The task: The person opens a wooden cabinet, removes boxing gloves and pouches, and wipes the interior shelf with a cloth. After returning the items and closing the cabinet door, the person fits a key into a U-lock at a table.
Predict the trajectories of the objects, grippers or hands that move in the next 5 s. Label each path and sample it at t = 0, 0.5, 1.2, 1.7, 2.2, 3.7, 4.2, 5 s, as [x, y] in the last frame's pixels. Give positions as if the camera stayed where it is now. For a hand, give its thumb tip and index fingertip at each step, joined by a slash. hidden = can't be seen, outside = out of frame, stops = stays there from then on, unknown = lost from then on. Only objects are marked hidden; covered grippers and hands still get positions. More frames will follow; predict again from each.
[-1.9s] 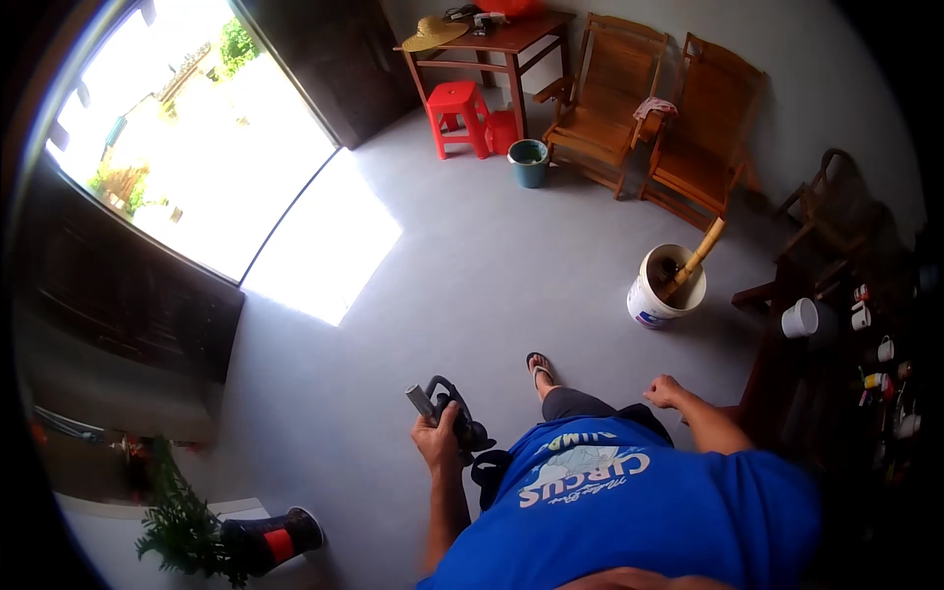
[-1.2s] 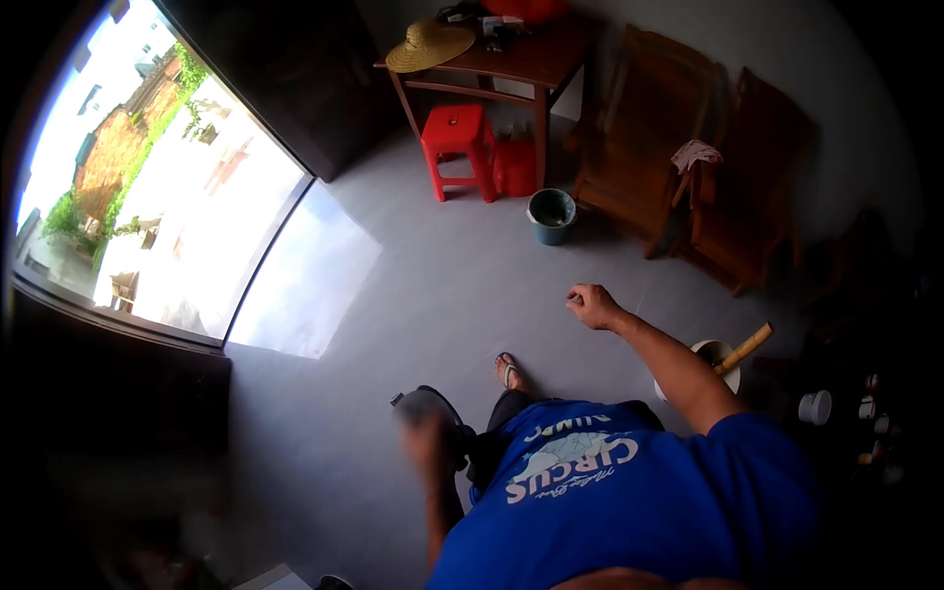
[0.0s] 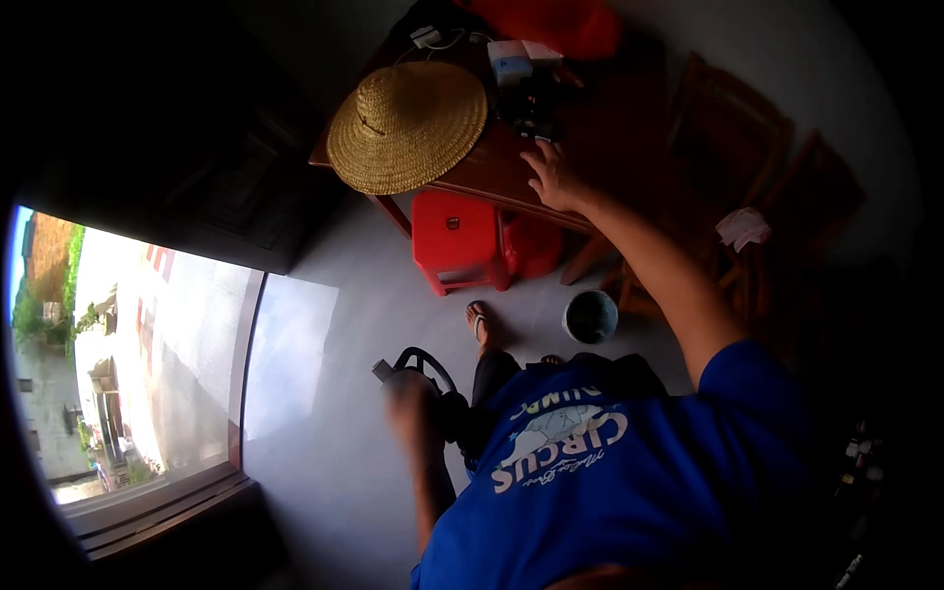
black and silver U-lock: [413, 372] [349, 253] [385, 200] [417, 187] [433, 200] [485, 224] [499, 220] [504, 221]
bunch of keys with an orange fob: [534, 127] [534, 127] [525, 139] [566, 183] [582, 190] [615, 219] stops
left hand: [419, 377]/[420, 383] [362, 252]/[364, 264] [399, 204]/[398, 216] [429, 193]/[430, 204] [442, 204]/[441, 213] [494, 231]/[493, 242] [505, 224]/[503, 237] [509, 226]/[508, 237]
right hand: [531, 177]/[523, 152] [500, 112]/[503, 99] [517, 79]/[516, 84] [562, 128]/[568, 136] [607, 156]/[610, 156] [649, 200]/[652, 196] [647, 214]/[650, 192] [642, 202]/[647, 194]

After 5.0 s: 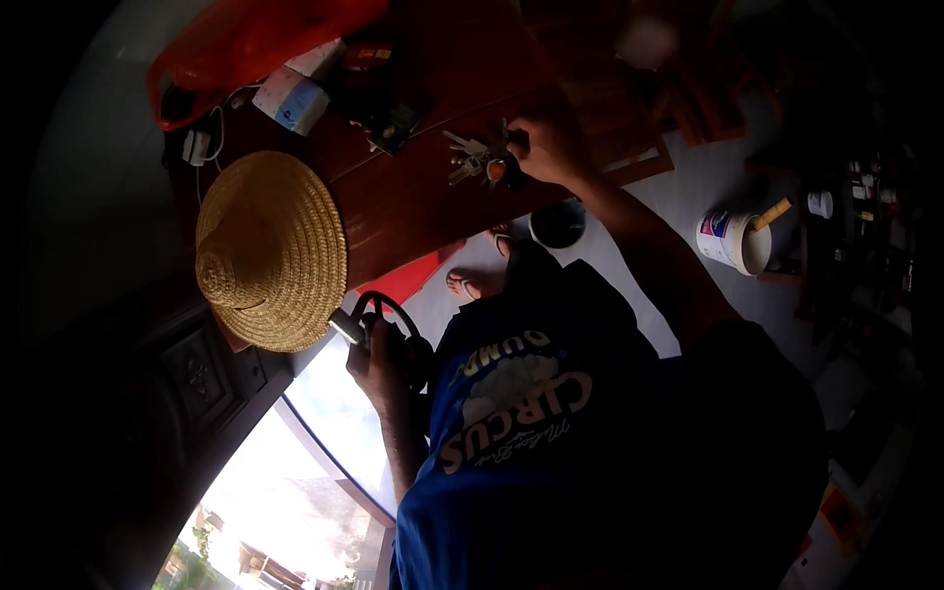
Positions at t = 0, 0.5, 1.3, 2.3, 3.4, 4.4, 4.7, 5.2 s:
bunch of keys with an orange fob: [490, 159] [482, 165] [483, 164] [484, 151] [477, 150] [487, 142] [480, 139] [478, 138]
right hand: [510, 146]/[512, 128] [502, 160]/[495, 142] [512, 148]/[507, 137] [516, 111]/[506, 107] [486, 146]/[473, 125] [502, 136]/[497, 121] [499, 164]/[488, 143] [500, 157]/[486, 142]

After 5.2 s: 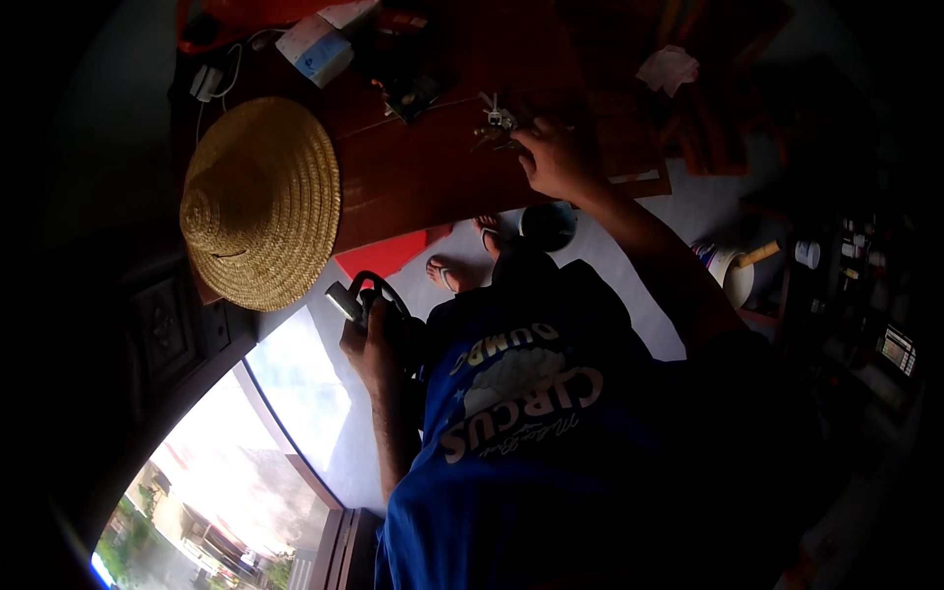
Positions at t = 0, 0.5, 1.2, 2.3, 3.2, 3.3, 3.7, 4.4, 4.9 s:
black and silver U-lock: [361, 296] [360, 295] [354, 286] [368, 253] [434, 231] [438, 234] [437, 226] [429, 209] [428, 212]
bunch of keys with an orange fob: [504, 128] [515, 129] [442, 200] [463, 281] [539, 268] [538, 272] [538, 266] [552, 260] [523, 236]
left hand: [375, 302]/[382, 310] [379, 305]/[383, 311] [372, 303]/[374, 306] [409, 291]/[389, 281] [460, 260]/[455, 247] [463, 264]/[458, 248] [483, 242]/[487, 233] [408, 148]/[416, 156] [447, 179]/[448, 191]
right hand: [526, 154]/[516, 135] [524, 116]/[523, 124] [424, 165]/[427, 171] [408, 244]/[416, 246] [512, 238]/[502, 239] [515, 248]/[502, 251] [517, 238]/[501, 244] [535, 227]/[521, 231] [503, 203]/[488, 209]

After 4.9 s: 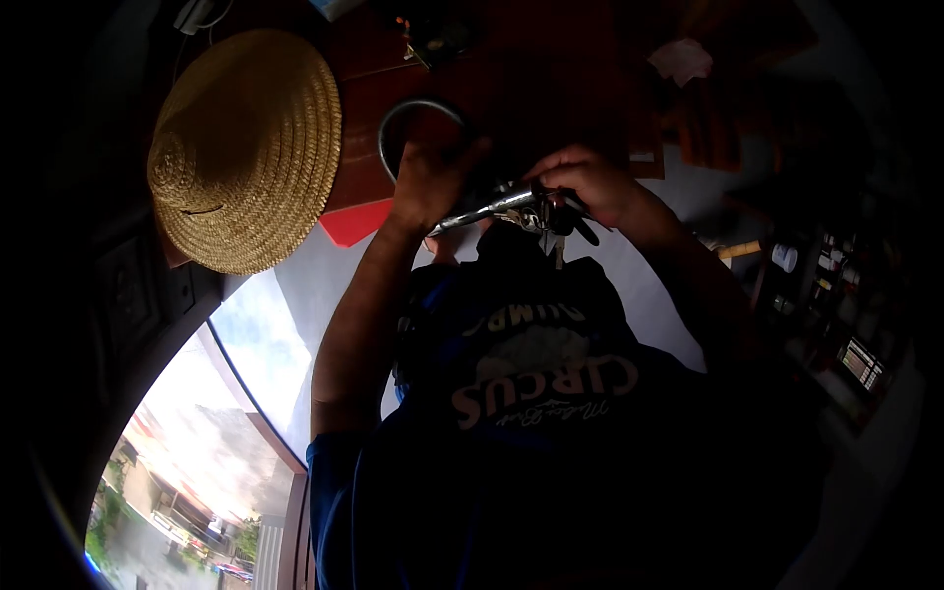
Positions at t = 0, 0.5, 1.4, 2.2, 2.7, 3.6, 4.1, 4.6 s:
black and silver U-lock: [450, 177] [447, 171] [429, 169] [422, 141] [411, 130] stops
bunch of keys with an orange fob: [550, 215] [551, 204] [603, 185] [632, 120] [651, 106] [585, 107] [568, 157] [582, 192]
left hand: [488, 144]/[480, 157] [510, 207]/[496, 177] [466, 202]/[472, 180] [441, 158]/[436, 139] [540, 67]/[511, 60] [575, 110]/[569, 104] [575, 172]/[566, 147] [577, 216]/[577, 181]
right hand: [540, 180]/[520, 183] [542, 168]/[524, 171] [598, 167]/[594, 163] [644, 87]/[631, 78] [678, 78]/[667, 69] [622, 88]/[629, 76] [587, 155]/[568, 119] [631, 150]/[615, 138]

